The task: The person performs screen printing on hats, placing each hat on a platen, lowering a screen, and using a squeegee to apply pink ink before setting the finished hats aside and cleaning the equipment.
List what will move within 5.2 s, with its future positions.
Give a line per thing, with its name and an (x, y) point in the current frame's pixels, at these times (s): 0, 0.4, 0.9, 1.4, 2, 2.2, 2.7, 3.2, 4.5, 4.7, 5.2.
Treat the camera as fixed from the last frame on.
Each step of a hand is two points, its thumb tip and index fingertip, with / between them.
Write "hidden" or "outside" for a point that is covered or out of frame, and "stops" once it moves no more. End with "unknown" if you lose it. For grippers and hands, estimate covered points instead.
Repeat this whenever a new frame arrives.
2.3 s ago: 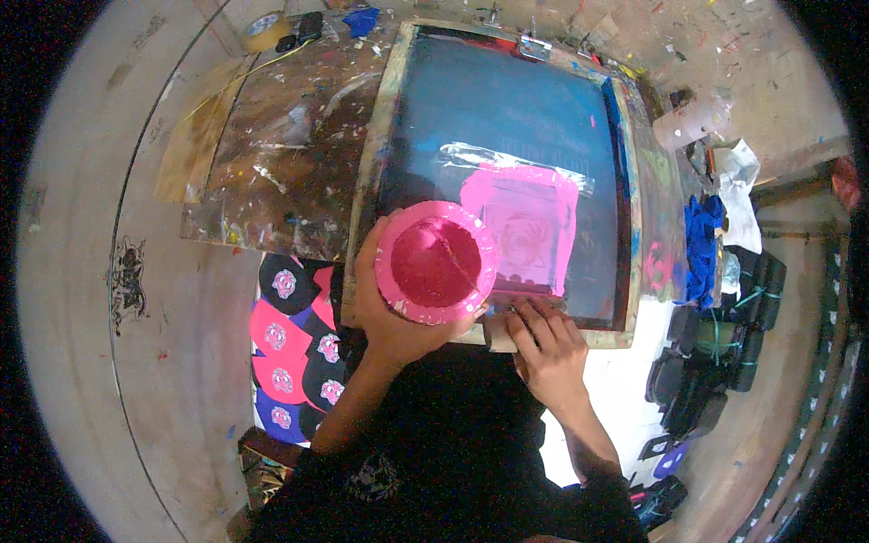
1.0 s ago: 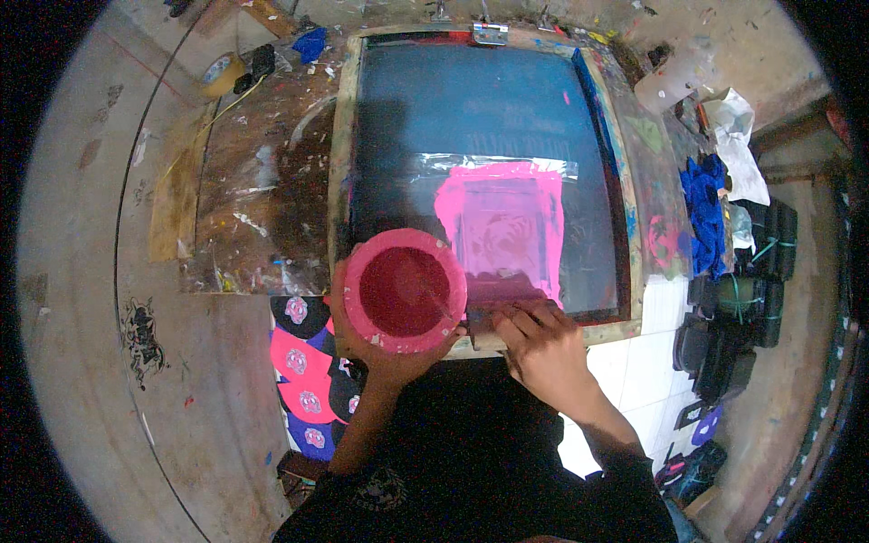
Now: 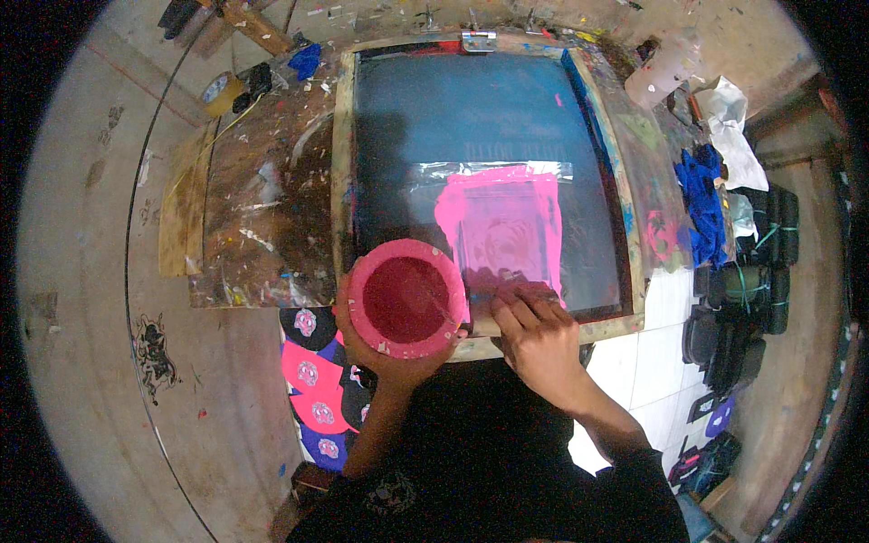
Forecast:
wooden squeegee: (505, 312) (506, 326) (505, 298) (504, 291) (508, 292) (509, 290) (510, 289) (510, 288) (339, 261) (318, 243) (332, 218)
ink-covered spoon: (432, 304) hidden hidden hidden hidden hidden (400, 278) (402, 257) (408, 257) (409, 256) (428, 265)
right hand: (506, 334)/(500, 301) (514, 347)/(500, 321) (481, 315)/(512, 285) (477, 314)/(492, 267) (475, 311)/(508, 268) (475, 306)/(509, 266) (483, 308)/(494, 263) (480, 301)/(480, 266) (432, 205)/(421, 170) (437, 247)/(424, 222) (463, 201)/(459, 191)

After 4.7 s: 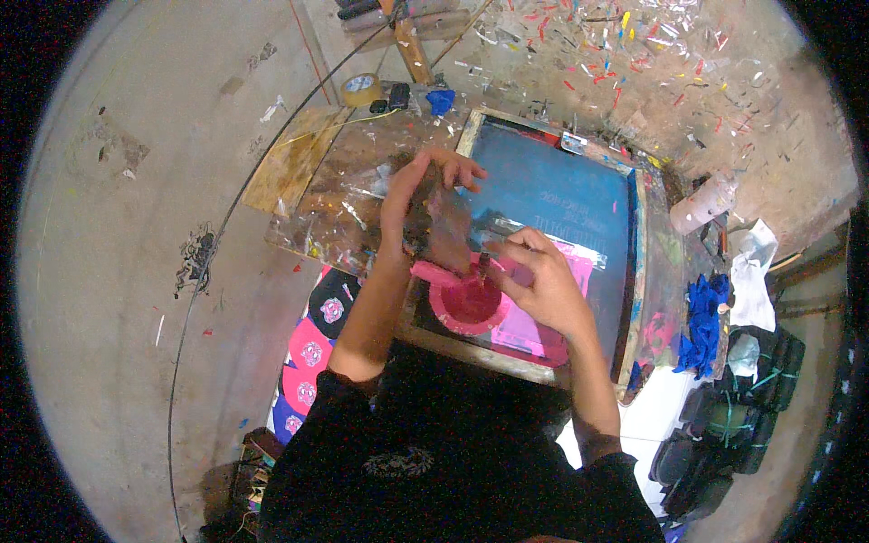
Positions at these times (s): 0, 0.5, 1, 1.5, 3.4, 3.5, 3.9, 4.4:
wooden squeegee: (440, 231) (446, 223) (460, 222) stops
ink-covered spoon: (483, 269) (499, 273) (502, 253) (502, 263) (507, 263) (507, 261) (536, 234) (514, 254)
left hand: (421, 156)/(450, 184) (429, 153)/(450, 179) (456, 160)/(470, 183) (456, 163)/(466, 189) (437, 163)/(450, 178) (437, 163)/(449, 179) (438, 167)/(448, 182) (442, 167)/(455, 184)
right hand: (500, 273)/(498, 253) (532, 245)/(531, 239) (536, 206)/(533, 211) (536, 223)/(532, 220) (558, 227)/(551, 231) (560, 225)/(552, 229) (612, 201)/(600, 201) (579, 217)/(574, 214)

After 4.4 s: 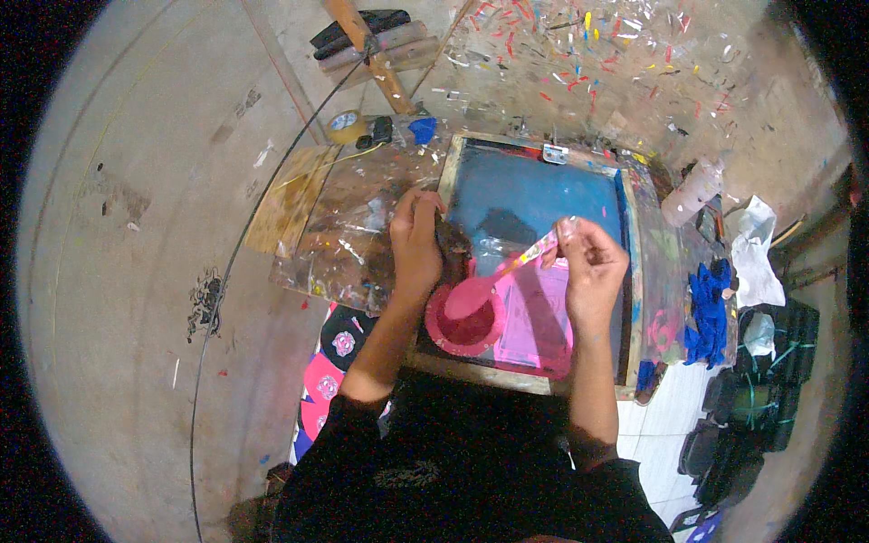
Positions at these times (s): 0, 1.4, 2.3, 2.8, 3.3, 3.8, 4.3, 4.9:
wooden squeegee: (454, 250) (445, 246) (417, 249) (401, 256) (400, 260) (406, 259) (440, 261) (441, 241)
ink-covered spoon: (502, 273) (495, 283) (482, 297) (476, 302) stops
small blue rag: hidden hidden hidden hidden (713, 276) (748, 254) (720, 258) (477, 250)
left hand: (425, 197)/(440, 212) (442, 178)/(456, 199) (406, 188)/(414, 201) (376, 190)/(387, 204) (372, 195)/(383, 211) (379, 193)/(391, 207) (411, 190)/(427, 205) (413, 172)/(432, 192)
right hand: (561, 228)/(556, 226) (527, 234)/(523, 237) (489, 300)/(484, 287) (664, 297)/(661, 291) (727, 275)/(730, 280) (769, 243)/(766, 243) (729, 241)/(749, 212) (469, 262)/(459, 234)

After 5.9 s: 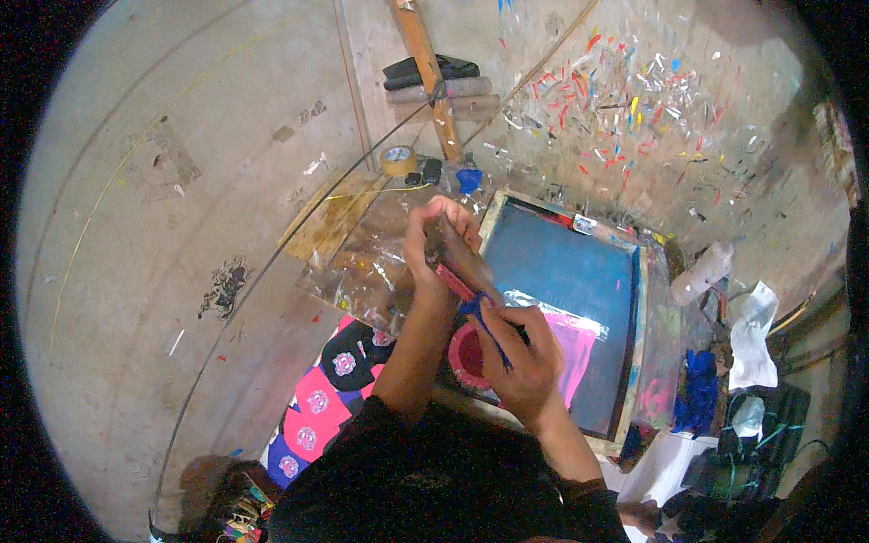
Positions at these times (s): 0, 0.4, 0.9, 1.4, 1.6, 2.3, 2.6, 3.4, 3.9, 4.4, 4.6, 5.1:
pink ink tub: (471, 357) (471, 357) (471, 357) (471, 357) (471, 357) (471, 357) (471, 357) (637, 377) (720, 468) (731, 485) (733, 488) (748, 482)
wooden squeegee: (459, 261) (450, 266) (452, 275) (436, 305) (441, 336) (427, 342) (412, 342) (379, 315) (483, 321) (500, 329) (494, 325) (489, 328)
small blue rag: (483, 323) (487, 338) (477, 338) (533, 290) (512, 273) (469, 300) (447, 304) (402, 286) (511, 305) (521, 317) (514, 314) (511, 315)
left hand: (427, 203)/(446, 219) (413, 203)/(438, 217) (436, 211)/(451, 230) (423, 243)/(442, 265) (454, 267)/(461, 294) (437, 276)/(447, 288) (412, 297)/(424, 307) (410, 295)/(397, 274) (515, 297)/(509, 292) (533, 317)/(524, 308) (529, 315)/(520, 306) (522, 308)/(518, 305)
right hand: (480, 330)/(483, 310) (491, 347)/(488, 324) (496, 362)/(486, 341) (531, 263)/(531, 232) (523, 242)/(518, 216) (480, 332)/(471, 302) (490, 356)/(485, 305) (570, 404)/(652, 373) (667, 462)/(704, 489) (676, 472)/(703, 509) (678, 473)/(702, 512) (693, 481)/(708, 507)

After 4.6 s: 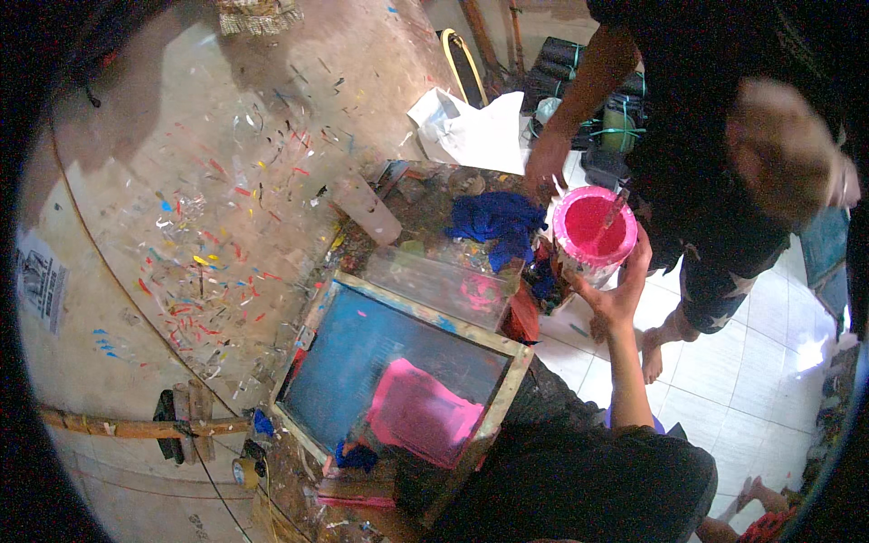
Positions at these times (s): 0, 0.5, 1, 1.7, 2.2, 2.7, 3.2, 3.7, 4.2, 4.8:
pink ink tub: (593, 233) (591, 207) (538, 22) stops
wooden squeegee: (358, 482) (363, 482) (435, 434) (471, 380) (482, 362) (502, 374) stops
small blue rag: (356, 456) (359, 456) (436, 398) (533, 290) (557, 280) (567, 283) (555, 285) (550, 287) (545, 270) (484, 299)
translucent plastic bottle: (364, 208) (364, 208) (364, 208) (364, 208) (364, 208) (364, 208) (364, 208) (364, 208) (360, 190) (421, 336)
left hand: (356, 447)/(352, 446) (351, 448)/(354, 444) (390, 399)/(412, 391) (411, 364)/(438, 358) (465, 376)/(454, 367) (503, 409)/(503, 401) (488, 424)/(498, 402) (387, 246)/(348, 238) (379, 191)/(344, 187) (426, 371)/(395, 315)
right hand: (571, 275)/(636, 223) (588, 247)/(631, 215) (475, 398)/(472, 373) (548, 290)/(545, 276) (581, 278)/(576, 267) (588, 285)/(586, 274) (578, 296)/(571, 285) (571, 286)/(565, 290) (555, 285)/(555, 273) (491, 299)/(487, 284)

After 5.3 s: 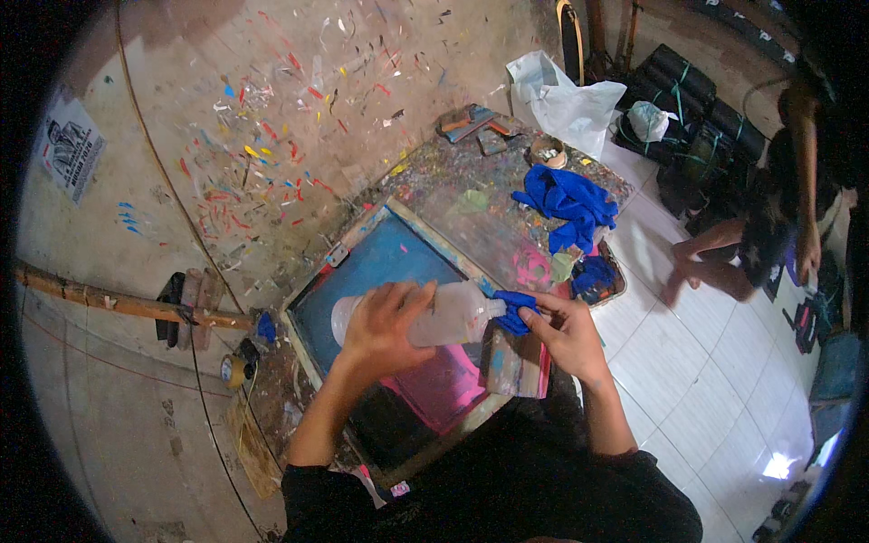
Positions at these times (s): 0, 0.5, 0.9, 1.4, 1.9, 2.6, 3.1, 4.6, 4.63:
wooden squeegee: (516, 362) (516, 362) (516, 362) (516, 362) (516, 362) (516, 362) (516, 359) (357, 373) (359, 373)
small blue rag: (515, 311) (518, 307) (526, 298) (566, 242) (632, 280) (637, 337) (563, 334) (397, 375) (396, 374)
translucent plastic bottle: (421, 316) (426, 303) (438, 286) (490, 221) (412, 118) (417, 141) stops
left hand: (424, 344)/(431, 288) (429, 329)/(442, 273) (437, 317)/(454, 259) (477, 255)/(474, 190) (431, 126)/(399, 111) (440, 223)/(415, 206) (513, 351)/(503, 346) (350, 372)/(348, 361) (348, 371)/(348, 360)
right hand: (525, 317)/(520, 300) (531, 306)/(524, 299) (541, 294)/(533, 298) (585, 244)/(578, 240) (642, 284)/(634, 275) (639, 331)/(645, 324) (551, 336)/(560, 326) (413, 380)/(391, 363) (414, 383)/(390, 365)

